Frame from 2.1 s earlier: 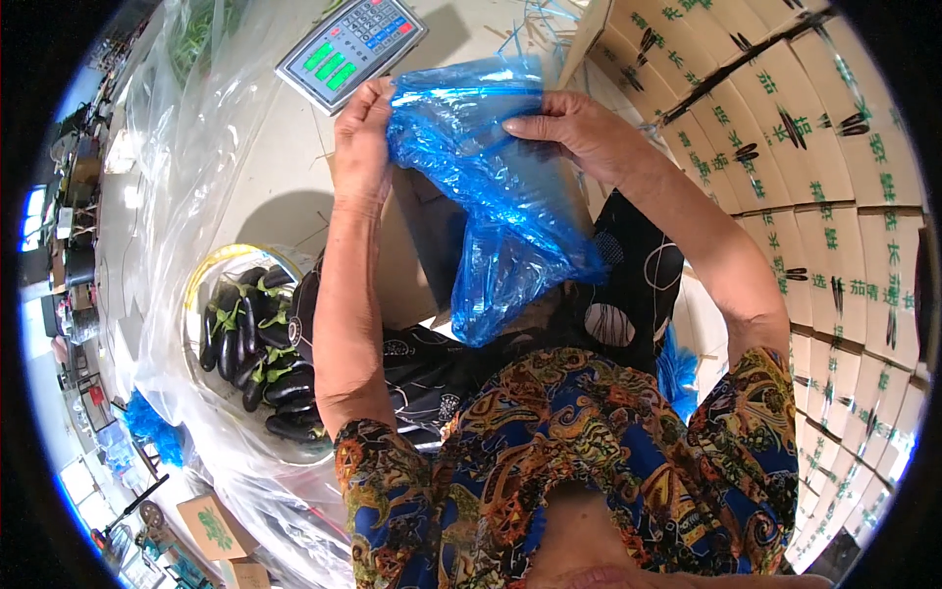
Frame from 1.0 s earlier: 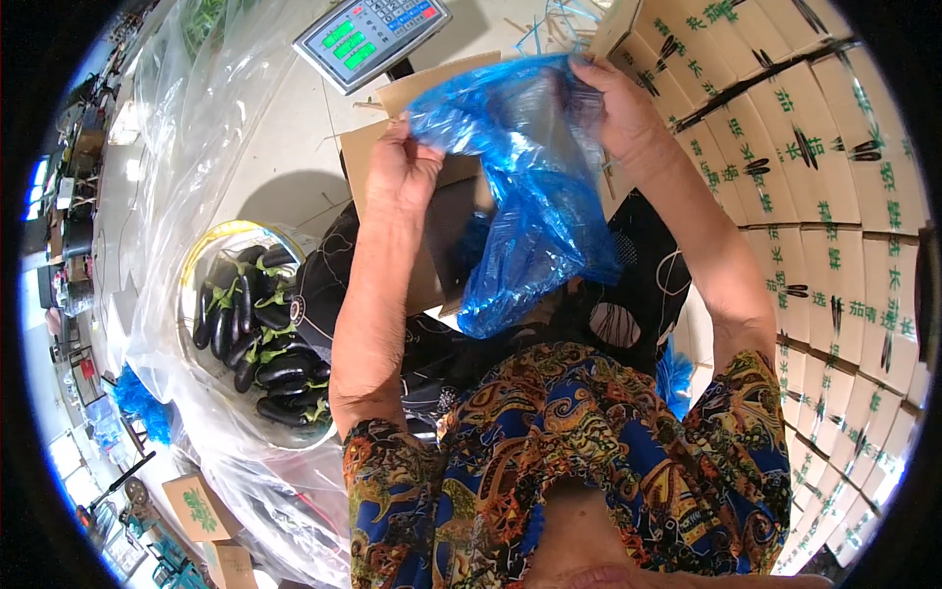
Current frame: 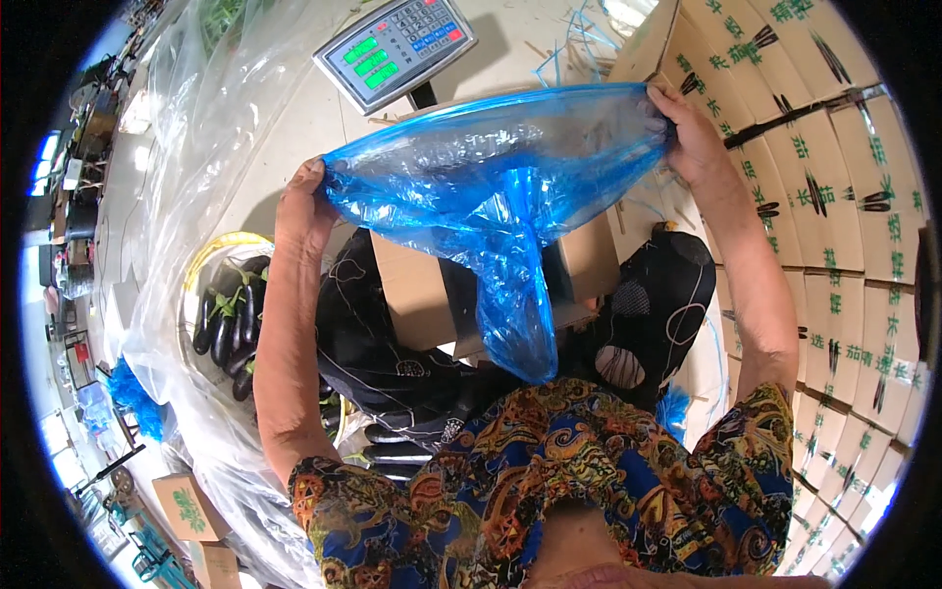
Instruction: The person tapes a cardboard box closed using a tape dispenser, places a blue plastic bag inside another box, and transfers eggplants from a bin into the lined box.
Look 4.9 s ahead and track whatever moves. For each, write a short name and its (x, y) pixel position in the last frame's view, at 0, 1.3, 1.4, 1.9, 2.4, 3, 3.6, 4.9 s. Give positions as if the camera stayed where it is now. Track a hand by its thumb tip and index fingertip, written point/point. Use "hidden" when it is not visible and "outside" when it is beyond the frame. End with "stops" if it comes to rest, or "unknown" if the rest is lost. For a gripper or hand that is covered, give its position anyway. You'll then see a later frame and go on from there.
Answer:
blue plastic bag: (500, 191) (472, 180) (473, 191) (482, 198) (470, 194) (490, 234) (493, 251) (503, 217)
left hand: (323, 163)/(332, 161) (333, 142)/(338, 153) (354, 156)/(357, 166) (324, 193)/(326, 192) (409, 224)/(404, 210) (403, 354)/(394, 338) (389, 386)/(393, 381) (424, 259)/(414, 255)
right hand: (653, 88)/(642, 92) (609, 59)/(602, 67) (599, 105)/(601, 113) (639, 152)/(643, 152) (554, 185)/(557, 170) (657, 235)/(635, 218) (677, 288)/(672, 286) (576, 248)/(594, 212)

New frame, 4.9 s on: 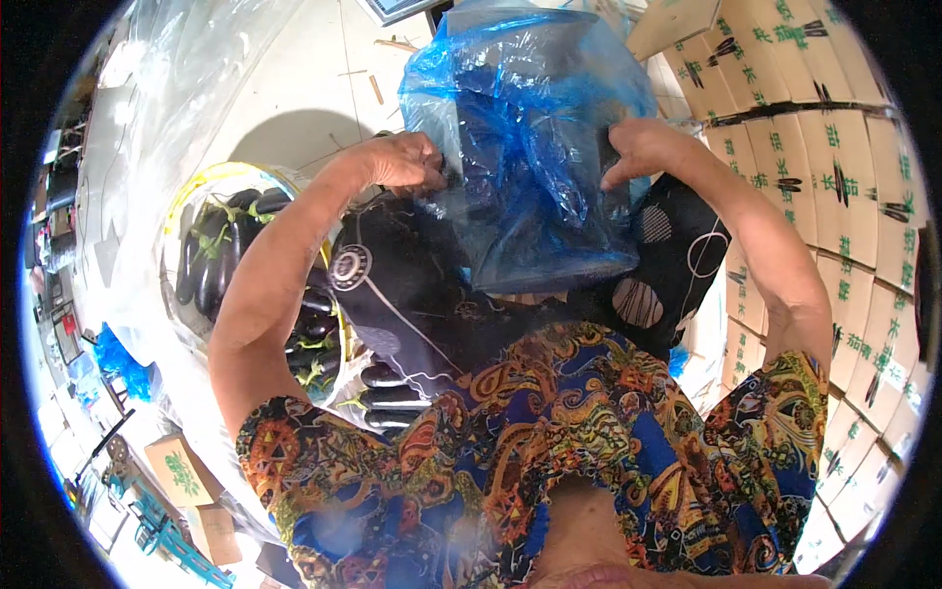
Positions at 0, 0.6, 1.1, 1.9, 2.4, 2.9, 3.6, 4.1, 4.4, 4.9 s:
blue plastic bag: (527, 147) (537, 148) (542, 152) (531, 148) (542, 148) (514, 153) (537, 123) (562, 108) (557, 116) (559, 120)
round yellow-rimmed bin of eggplants: (250, 280) (250, 280) (250, 280) (250, 280) (250, 280) (250, 280) (250, 323) (263, 307) stops
dark purple eggplant: hidden hidden hidden hidden hidden hidden (317, 323) (353, 295) (360, 279) (295, 260)
left hand: (442, 185)/(428, 180) (467, 97)/(474, 89) (409, 49)/(401, 49) (519, 149)/(518, 108) (508, 230)/(512, 230) (311, 202)/(317, 187) (350, 355)/(344, 358) (353, 302)/(342, 293) (362, 298)/(354, 285) (281, 300)/(301, 271)
right hand: (606, 187)/(625, 153) (583, 192)/(571, 185) (685, 236)/(682, 232) (587, 104)/(575, 99) (663, 88)/(644, 73) (519, 185)/(520, 178) (543, 235)/(536, 226) (576, 191)/(564, 169) (569, 207)/(557, 187) (557, 203)/(550, 186)

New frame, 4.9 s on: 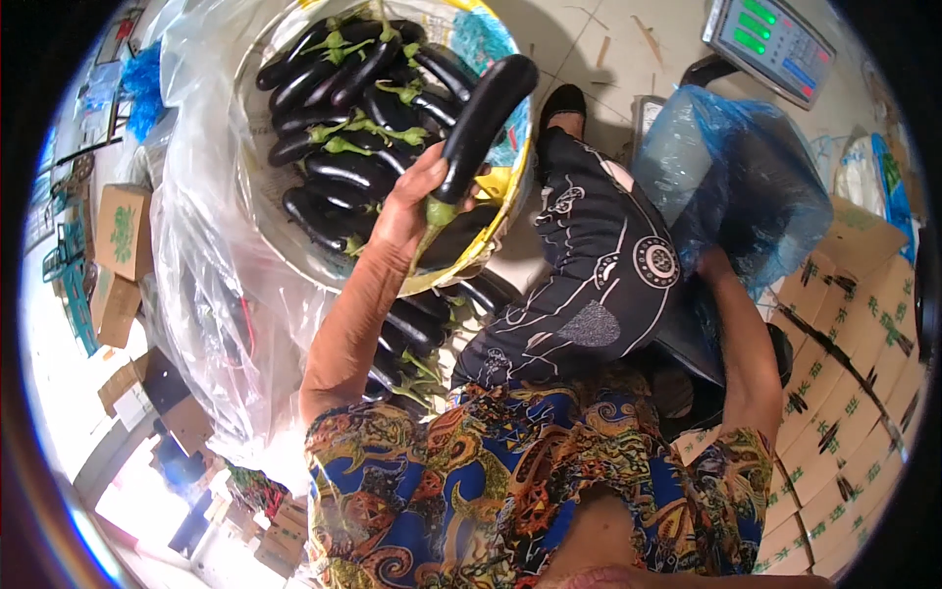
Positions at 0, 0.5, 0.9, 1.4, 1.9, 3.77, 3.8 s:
blue plastic bag: (732, 194) (737, 201) (735, 195) (741, 194) (735, 200) (668, 209) (662, 205)
dark purple eggplant: (480, 130) (461, 136) (494, 175) (508, 144) (508, 144) hidden hidden
dark purple eggplant with long stem: (315, 219) (315, 219) (315, 219) (315, 219) (324, 222) (752, 263) (746, 254)
left hand: (442, 162)/(470, 144) (452, 174)/(449, 151) (495, 192)/(483, 175) (418, 223)/(421, 194) (326, 223)/(325, 200) (730, 218)/(699, 219) (728, 218)/(696, 220)
right hand: (689, 254)/(691, 236) (708, 226)/(711, 200) (693, 250)/(692, 223) (717, 256)/(716, 228) (725, 247)/(723, 225) (725, 182)/(748, 166) (721, 182)/(751, 168)

